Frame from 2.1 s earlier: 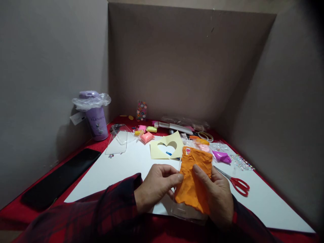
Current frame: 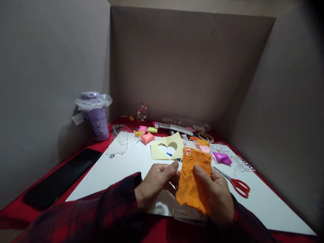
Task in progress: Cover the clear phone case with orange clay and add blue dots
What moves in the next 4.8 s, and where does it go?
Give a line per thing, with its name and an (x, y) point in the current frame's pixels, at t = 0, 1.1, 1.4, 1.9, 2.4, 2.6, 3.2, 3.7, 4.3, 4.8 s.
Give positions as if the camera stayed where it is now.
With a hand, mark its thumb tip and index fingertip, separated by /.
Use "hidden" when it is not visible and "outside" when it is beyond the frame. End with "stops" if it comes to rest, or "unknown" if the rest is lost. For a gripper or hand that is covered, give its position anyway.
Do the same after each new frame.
clear phone case covered with orange clay: (194, 184) (192, 186) (191, 186) (186, 193) (184, 199) (183, 200) (182, 203) (180, 207) (178, 205) (180, 195)
left hand: (178, 163)/(185, 184) (184, 172)/(181, 179) (183, 173)/(180, 180) (186, 177)/(188, 174) (184, 174)/(188, 170) (185, 173)/(189, 171) (184, 175)/(187, 174) (183, 172)/(178, 175) (180, 167)/(180, 173) (184, 175)/(189, 171)
right hand: (196, 166)/(191, 160) (193, 167)/(188, 162) (192, 169)/(186, 164) (190, 170)/(185, 164) (193, 167)/(186, 168) (193, 168)/(188, 171) (197, 166)/(192, 176) (195, 167)/(190, 178) (186, 176)/(187, 180) (188, 174)/(186, 173)

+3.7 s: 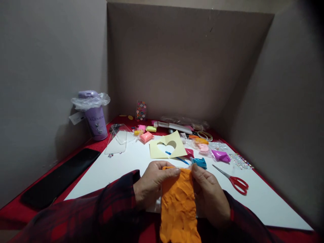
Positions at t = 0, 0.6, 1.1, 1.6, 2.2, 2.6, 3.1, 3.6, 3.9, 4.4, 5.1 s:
clear phone case covered with orange clay: (179, 205) (176, 203) (179, 193) (182, 188) (186, 188) (187, 187) (186, 187) (186, 187) (186, 188) (186, 189) (185, 192)
left hand: (182, 170)/(177, 173) (178, 165)/(178, 171) (182, 173)/(187, 168) (184, 177)/(186, 171) (175, 163)/(178, 169) (176, 162)/(181, 166) (174, 162)/(177, 171) (176, 161)/(177, 169) (177, 162)/(176, 171) stops
right hand: (193, 165)/(189, 175) (184, 174)/(186, 178) (186, 172)/(185, 171) (188, 168)/(182, 162) (189, 168)/(184, 160) (190, 168)/(184, 160) (188, 168)/(183, 162) (189, 169)/(183, 163) (189, 169)/(183, 162) (189, 169)/(183, 163) (187, 171)/(182, 165)

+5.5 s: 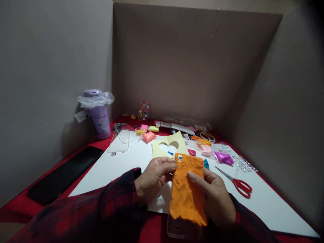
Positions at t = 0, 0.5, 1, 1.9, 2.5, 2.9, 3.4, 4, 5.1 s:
clear phone case covered with orange clay: (188, 194) (188, 192) (187, 194) (186, 195) (184, 197) (183, 197) (184, 198) (185, 196) (192, 185)
left hand: (179, 166)/(179, 168) (180, 167)/(180, 168) (178, 161)/(179, 166) (181, 167)/(185, 167) (181, 166)/(182, 165) (179, 162)/(178, 167) (183, 169)/(187, 166) (183, 168)/(189, 165) (187, 175)/(186, 179)
right hand: (190, 172)/(185, 166) (191, 171)/(185, 166) (189, 172)/(184, 167) (188, 175)/(181, 167) (185, 179)/(179, 169) (184, 178)/(179, 170) (184, 178)/(180, 171) (186, 177)/(181, 168) (197, 165)/(188, 162)

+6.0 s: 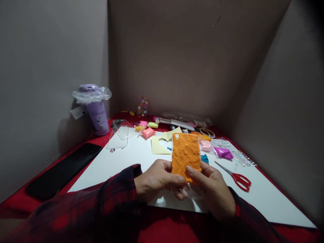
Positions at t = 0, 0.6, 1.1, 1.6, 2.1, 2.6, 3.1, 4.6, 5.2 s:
clear phone case covered with orange clay: (186, 164) (192, 163) (190, 159) (194, 160) stops
left hand: (189, 181)/(191, 180) (184, 168)/(187, 180) (184, 172)/(184, 176) (181, 164)/(187, 177) (182, 166)/(186, 176) (183, 166)/(187, 176) (180, 162)/(186, 175) (180, 160)/(184, 175) (183, 166)/(185, 176)
right hand: (189, 167)/(183, 164) (195, 161)/(189, 160) (189, 164)/(188, 169) (190, 165)/(189, 163) (191, 166)/(189, 165) (190, 166)/(190, 166) (190, 166)/(191, 168) (190, 165)/(190, 165) (191, 163)/(192, 165)

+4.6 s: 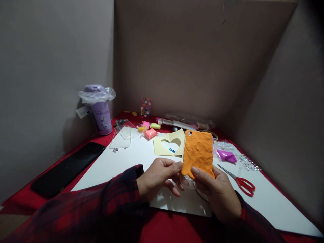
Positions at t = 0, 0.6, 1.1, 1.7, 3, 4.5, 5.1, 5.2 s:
clear phone case covered with orange clay: (197, 161) (198, 161) (196, 161) (193, 163) (182, 165) (173, 164) (170, 161) (170, 161)
left hand: (184, 162)/(187, 177) (186, 168)/(188, 178) (188, 175)/(188, 180) (187, 174)/(189, 179) (185, 167)/(189, 165) (182, 166)/(184, 163) (178, 161)/(180, 159) (178, 160)/(180, 158)
right hand: (194, 167)/(193, 168) (194, 166)/(196, 167) (192, 167)/(193, 169) (190, 167)/(189, 169) (192, 165)/(187, 176) (181, 176)/(188, 183) (186, 172)/(188, 184) (187, 169)/(188, 185)

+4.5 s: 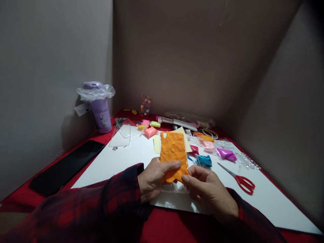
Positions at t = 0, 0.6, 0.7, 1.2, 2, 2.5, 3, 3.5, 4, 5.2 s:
left hand: (183, 164)/(185, 161) (179, 159)/(181, 157) (179, 158)/(180, 156) (179, 160)/(180, 158) (180, 159)/(181, 158) (181, 158)/(182, 158) (183, 161)/(184, 159) (185, 164)/(186, 161) (186, 164)/(187, 162) (186, 167)/(188, 164)
right hand: (182, 174)/(189, 181) (187, 170)/(189, 183) (188, 167)/(189, 183) (179, 182)/(187, 183) (186, 167)/(190, 183) (186, 171)/(186, 177) (192, 164)/(190, 179) (191, 166)/(193, 182) (190, 167)/(192, 179) (191, 165)/(196, 180)

